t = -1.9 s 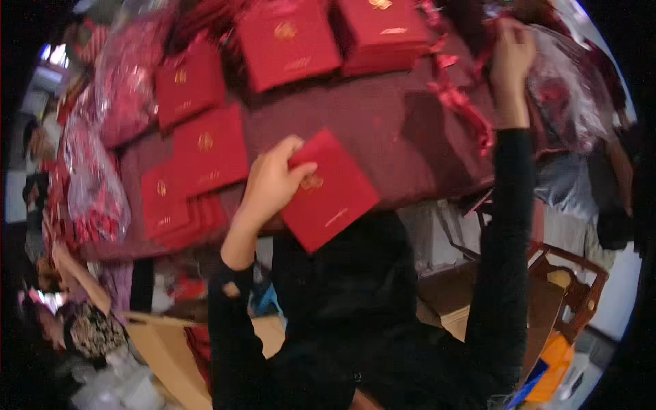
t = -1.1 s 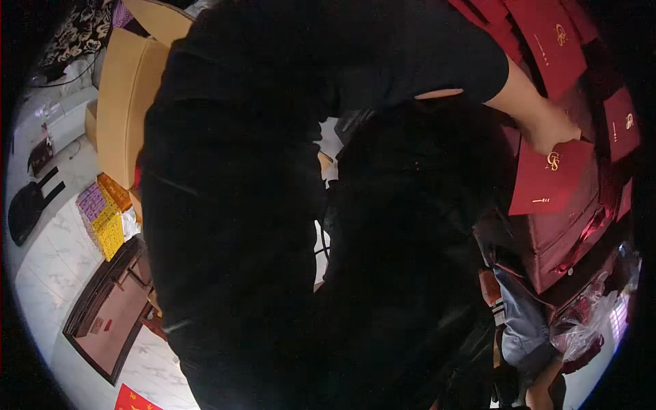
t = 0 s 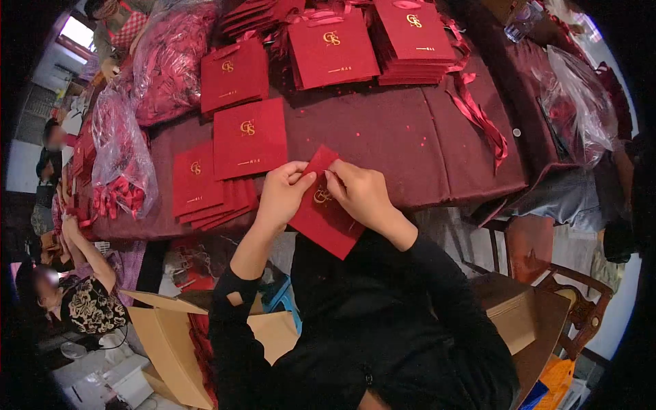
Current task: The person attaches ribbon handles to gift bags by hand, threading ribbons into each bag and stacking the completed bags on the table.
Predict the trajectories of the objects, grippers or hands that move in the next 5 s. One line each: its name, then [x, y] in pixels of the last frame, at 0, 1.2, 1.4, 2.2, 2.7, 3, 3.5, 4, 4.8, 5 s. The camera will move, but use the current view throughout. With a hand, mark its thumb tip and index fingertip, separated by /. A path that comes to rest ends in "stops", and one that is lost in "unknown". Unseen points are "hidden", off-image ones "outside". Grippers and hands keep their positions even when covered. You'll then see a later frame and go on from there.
red gift bag with gold logo: [330, 205] [349, 209] [355, 210] [352, 200] [358, 187] [357, 185] [358, 188] [359, 189] [365, 186] [370, 184]
red satin ribbon: hidden hidden hidden [316, 161] [367, 180] [377, 185] [354, 172] [351, 169] [355, 165] [353, 162]
left hand: [313, 173]/[318, 169] [326, 173]/[330, 167] [324, 172]/[326, 169] [280, 156]/[277, 142] [336, 199]/[310, 178] [332, 197]/[309, 183] [312, 196]/[312, 185] [314, 198]/[315, 188] [318, 202]/[323, 192] [291, 191]/[291, 184]
right hand: [328, 176]/[336, 176] [340, 172]/[347, 173] [346, 176]/[354, 175] [346, 188]/[357, 182] [406, 224]/[405, 227] [424, 226]/[405, 231] [335, 194]/[340, 191] [330, 196]/[337, 190] [332, 205]/[347, 193] [343, 194]/[361, 195]

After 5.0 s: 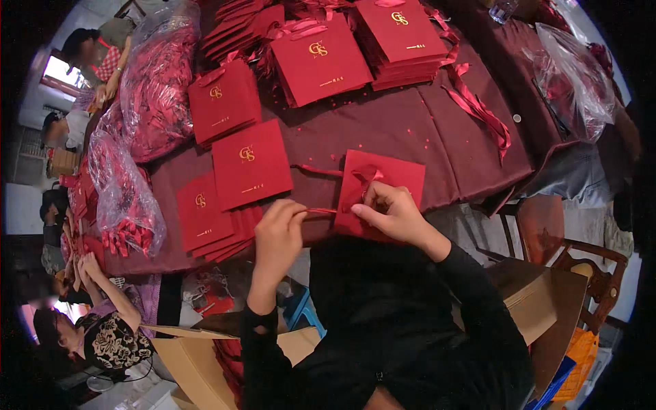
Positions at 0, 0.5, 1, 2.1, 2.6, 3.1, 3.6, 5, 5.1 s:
red gift bag with gold logo: [379, 197] [386, 194] [390, 197] [375, 181] [369, 188] [369, 190] [376, 194] [388, 198] [388, 198]
red satin ribbon: [359, 176] [332, 183] [360, 185] [328, 127] [318, 132] [318, 135] [321, 137] [333, 136] [330, 137]
red satin ribbon: hidden hidden hidden [465, 101] [397, 109] [390, 114] [392, 121] stops
left hand: [300, 213]/[299, 207] [260, 194]/[255, 183] [333, 188]/[335, 157] [357, 162]/[335, 141] [347, 162]/[339, 151] [342, 162]/[338, 152] [343, 165]/[339, 155] [354, 170]/[357, 161] [353, 169]/[356, 162]
right hand: [353, 211]/[371, 209] [360, 210]/[364, 183] [357, 225]/[377, 182] [487, 100]/[490, 99] [361, 161]/[360, 152] [359, 160]/[362, 156] [357, 159]/[362, 157] [374, 176]/[375, 171] [373, 176]/[375, 168]

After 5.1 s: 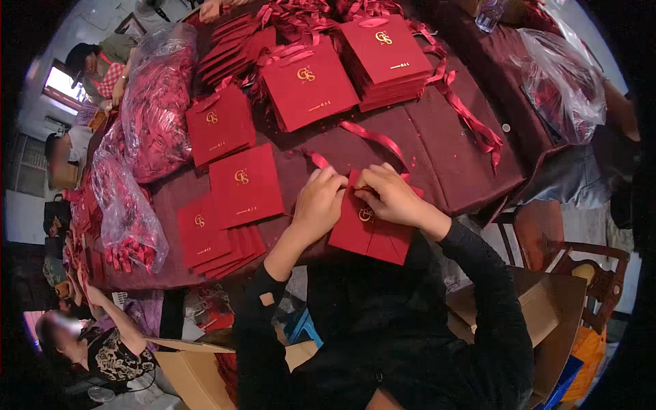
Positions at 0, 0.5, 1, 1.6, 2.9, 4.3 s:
red satin ribbon: [319, 161] [314, 217] [327, 218] [309, 209] [330, 165] [329, 171]
red satin ribbon: [379, 139] [369, 157] [364, 166] [388, 201] [373, 199] [366, 198]
left hand: [341, 191]/[344, 184] [301, 168]/[299, 167] [334, 221]/[321, 209] [343, 229]/[327, 212] [338, 230]/[335, 220] [331, 229]/[336, 220]
right hand: [360, 196]/[361, 189] [357, 194]/[367, 187] [362, 202]/[367, 193] [449, 232]/[452, 246] [353, 232]/[355, 224] [349, 230]/[357, 228]

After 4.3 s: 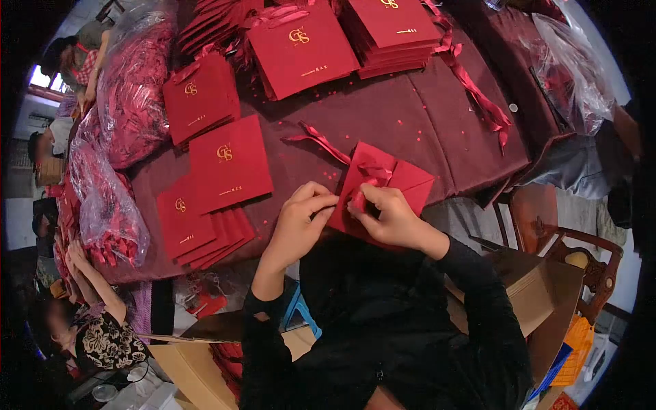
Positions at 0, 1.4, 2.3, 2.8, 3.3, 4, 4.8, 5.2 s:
red gift bag with gold logo: [380, 195] [388, 195] [387, 191] [361, 202] [175, 89] [189, 98] [174, 103] [194, 91]
red gift bag with gold logo: [230, 164] [230, 164] [230, 164] [230, 164] [236, 161] [260, 161] [269, 164] [269, 164]
red satin ribbon: [326, 143] [327, 149] [338, 133] [292, 184] [164, 57] [182, 72] [186, 67] [186, 67]
red satin ribbon: [369, 174] [369, 179] [317, 198] [296, 208] [173, 27] hidden hidden hidden
left hand: [329, 210]/[334, 200] [336, 215]/[339, 203] [255, 200]/[253, 196] [209, 205]/[205, 209] [235, 179]/[210, 167] [288, 202]/[260, 178] [164, 123]/[167, 125] [172, 118]/[170, 125]
right hand: [350, 211]/[359, 209] [359, 218]/[362, 210] [364, 216]/[369, 197] [423, 220]/[398, 194] [199, 70]/[207, 58] [210, 89]/[227, 75] [208, 151]/[210, 124] [206, 133]/[182, 109]

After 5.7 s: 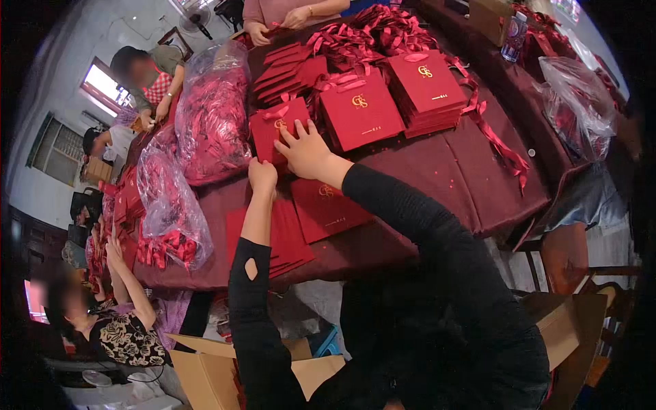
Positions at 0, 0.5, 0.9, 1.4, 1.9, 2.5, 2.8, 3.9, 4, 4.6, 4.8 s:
red gift bag with gold logo: [331, 203] [331, 203] [350, 216] [366, 233] [368, 238] [372, 238] [377, 239] [381, 237] [381, 237] [386, 238] [387, 231]
red satin ribbon: hidden hidden hidden [486, 116] [500, 138] [480, 152] [475, 156] [437, 183] [438, 183] [437, 188] [436, 182]
red satin ribbon: hidden hidden hidden hidden [502, 154] [521, 161] [484, 167] stops
left hand: [264, 158]/[257, 157] [260, 167]/[257, 159] [332, 211]/[323, 200] [379, 216]/[356, 192] [369, 208]/[358, 197] [359, 205]/[359, 202] [361, 206]/[360, 205] [356, 207]/[358, 204] [356, 208]/[359, 204] [358, 211]/[359, 205] [353, 209]/[359, 203]
right hand: [289, 164]/[277, 141] [291, 158]/[273, 140] [374, 251]/[361, 221] [497, 142]/[498, 136] [491, 108]/[497, 107] [473, 152]/[469, 142] [458, 165]/[452, 157] [370, 210]/[377, 207] [370, 210]/[378, 209] [368, 207]/[375, 209] [368, 207]/[372, 204]

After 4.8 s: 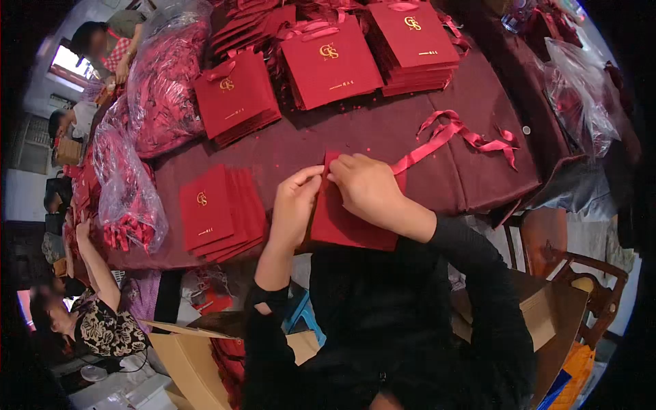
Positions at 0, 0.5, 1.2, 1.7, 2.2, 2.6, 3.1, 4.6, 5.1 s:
red gift bag with gold logo: [358, 202] [361, 206] [360, 207] [360, 204] [360, 200] [361, 201] [361, 198] [372, 193] [376, 192]
red satin ribbon: [420, 153] [423, 157] [354, 179] [356, 175] [358, 189] [369, 190] [357, 200] [367, 187] [349, 185]
left hand: [316, 179]/[325, 171] [315, 180]/[319, 177] [270, 171]/[259, 154] [338, 225]/[317, 215] [320, 227]/[314, 221] [318, 226]/[316, 220] [321, 227]/[318, 218] [334, 227]/[335, 214] [301, 228]/[302, 222]
right hand: [335, 178]/[339, 175] [336, 188]/[349, 182] [343, 190]/[349, 184] [345, 184]/[355, 180] [410, 219]/[425, 202] [428, 222]/[433, 213] [345, 236]/[341, 228] [346, 219]/[350, 212] [361, 191]/[374, 193]

